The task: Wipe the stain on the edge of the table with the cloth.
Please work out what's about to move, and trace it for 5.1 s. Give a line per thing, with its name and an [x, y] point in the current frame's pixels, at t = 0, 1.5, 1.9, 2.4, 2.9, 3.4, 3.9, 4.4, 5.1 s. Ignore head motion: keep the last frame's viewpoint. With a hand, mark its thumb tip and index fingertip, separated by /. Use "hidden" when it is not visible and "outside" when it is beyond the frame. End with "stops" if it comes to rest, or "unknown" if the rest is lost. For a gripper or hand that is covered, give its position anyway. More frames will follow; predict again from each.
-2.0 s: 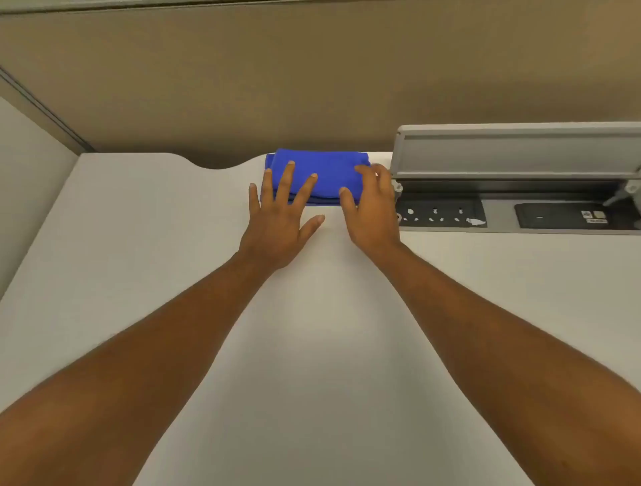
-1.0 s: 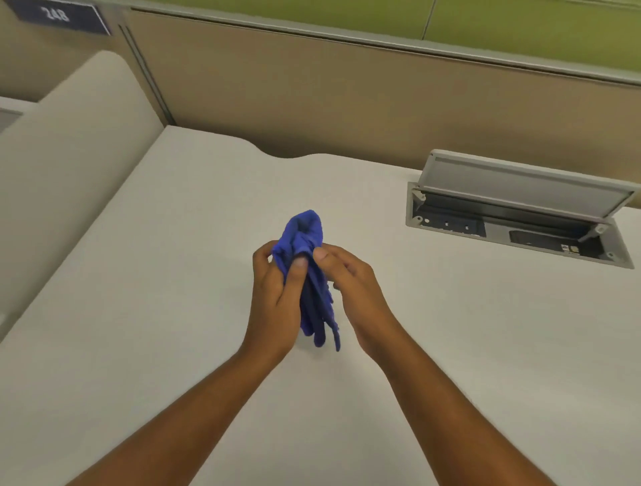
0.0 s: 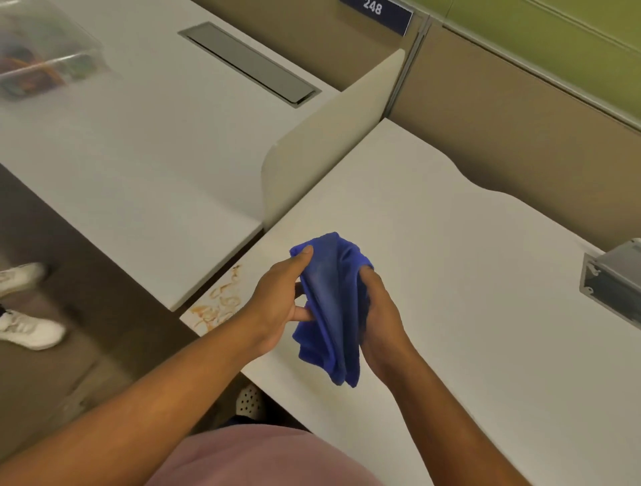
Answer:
blue cloth: [332, 306] [283, 291] [296, 332] [295, 304] [307, 268] [257, 290] [296, 327] [235, 308] [231, 311]
left hand: [308, 249]/[327, 255] [219, 328]/[235, 316] [240, 389]/[246, 374] [279, 391]/[252, 385] [282, 383]/[249, 381] [282, 382]/[252, 379] [289, 387]/[247, 396] [300, 388]/[255, 398] [371, 413]/[371, 397]
right hand: [357, 268]/[332, 276] [331, 334]/[318, 327] [367, 352]/[346, 357] [255, 335]/[253, 294] [271, 286]/[260, 258] [220, 321]/[201, 297] [264, 363]/[241, 333] [200, 347]/[176, 321] [205, 352]/[178, 332]

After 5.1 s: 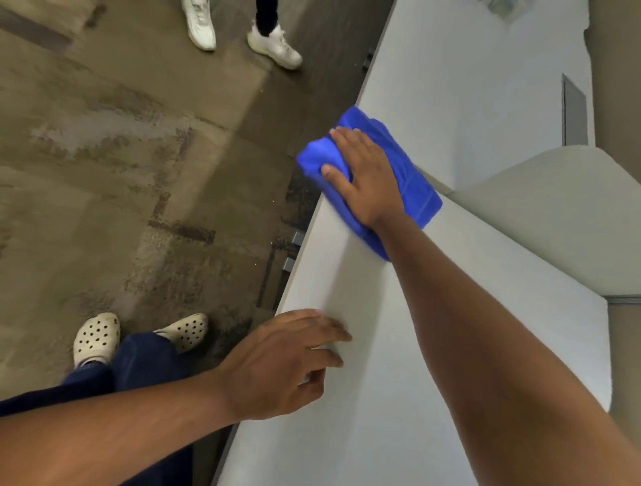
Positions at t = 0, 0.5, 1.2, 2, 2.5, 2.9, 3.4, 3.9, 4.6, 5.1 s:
blue cloth: [371, 180] [415, 200] [378, 250] [409, 202] [403, 252] [378, 201] [420, 237] [395, 261] [377, 176] [337, 244]
left hand: [323, 375]/[339, 370] [327, 366]/[344, 349] [326, 369]/[340, 354] [324, 356]/[341, 347] [323, 369]/[327, 370] [324, 374]/[333, 367] [326, 368]/[333, 360] [319, 337]/[289, 275] [320, 332]/[282, 270] [318, 332]/[284, 270]
right hand: [329, 165]/[338, 134] [390, 154]/[394, 174] [335, 237]/[344, 202] [379, 166]/[391, 154] [368, 246]/[371, 213] [341, 166]/[366, 143] [386, 200]/[414, 185] [352, 244]/[374, 209] [337, 140]/[358, 138] [298, 244]/[311, 202]

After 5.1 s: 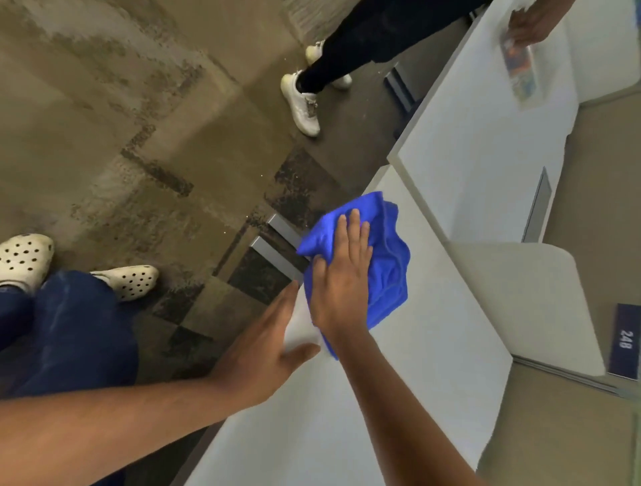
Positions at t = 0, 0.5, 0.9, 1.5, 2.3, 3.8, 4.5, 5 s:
blue cloth: [357, 266] [385, 199] [349, 258] [365, 233] [369, 224] [416, 249] [345, 301] [418, 245]
left hand: [320, 341]/[302, 274] [324, 342]/[311, 282] [317, 340]/[301, 282] [301, 346]/[333, 318] [284, 357]/[324, 330] [313, 378]/[312, 386] [218, 458]/[263, 435] [223, 445]/[269, 426]
right hand: [321, 254]/[343, 218] [355, 183]/[374, 194] [311, 269]/[313, 260] [343, 213]/[362, 194] [345, 207]/[360, 183] [405, 235]/[422, 218] [315, 286]/[344, 251] [413, 223]/[433, 220]

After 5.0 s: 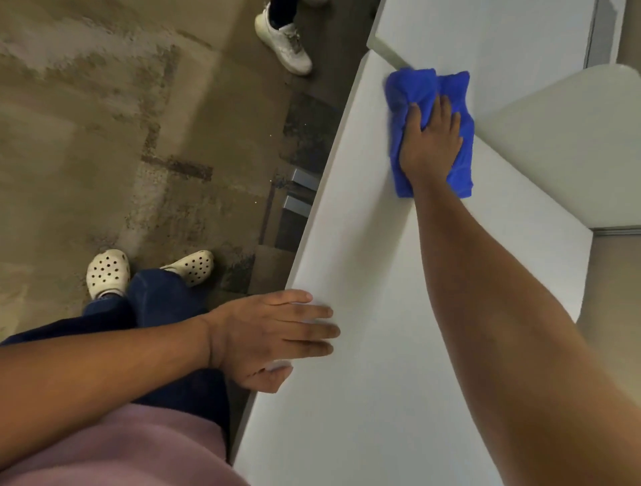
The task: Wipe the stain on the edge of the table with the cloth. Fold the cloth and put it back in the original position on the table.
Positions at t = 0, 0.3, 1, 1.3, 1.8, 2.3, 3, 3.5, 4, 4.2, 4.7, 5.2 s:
blue cloth: [431, 132] [359, 182] [437, 152] [381, 192] [380, 223] [438, 220] [440, 197] [408, 213] [398, 216] [439, 237] [494, 365] [555, 437]
left hand: [284, 360]/[321, 339] [300, 335]/[331, 307] [298, 335]/[333, 310] [286, 307]/[306, 303] [302, 182]/[319, 183] [472, 160]/[520, 159] [460, 130]/[491, 142] [386, 138]/[391, 166] [403, 179]/[411, 173] [443, 196]/[456, 198] [510, 317]/[520, 319] [567, 394]/[581, 383]
right hand: [416, 108]/[442, 98] [324, 174]/[353, 138] [424, 129]/[450, 120] [351, 172]/[383, 149] [303, 273]/[351, 237] [421, 304]/[425, 277] [472, 242]/[477, 225] [386, 267]/[392, 253] [406, 247]/[419, 255] [432, 276]/[442, 290] [498, 418]/[497, 415] outside

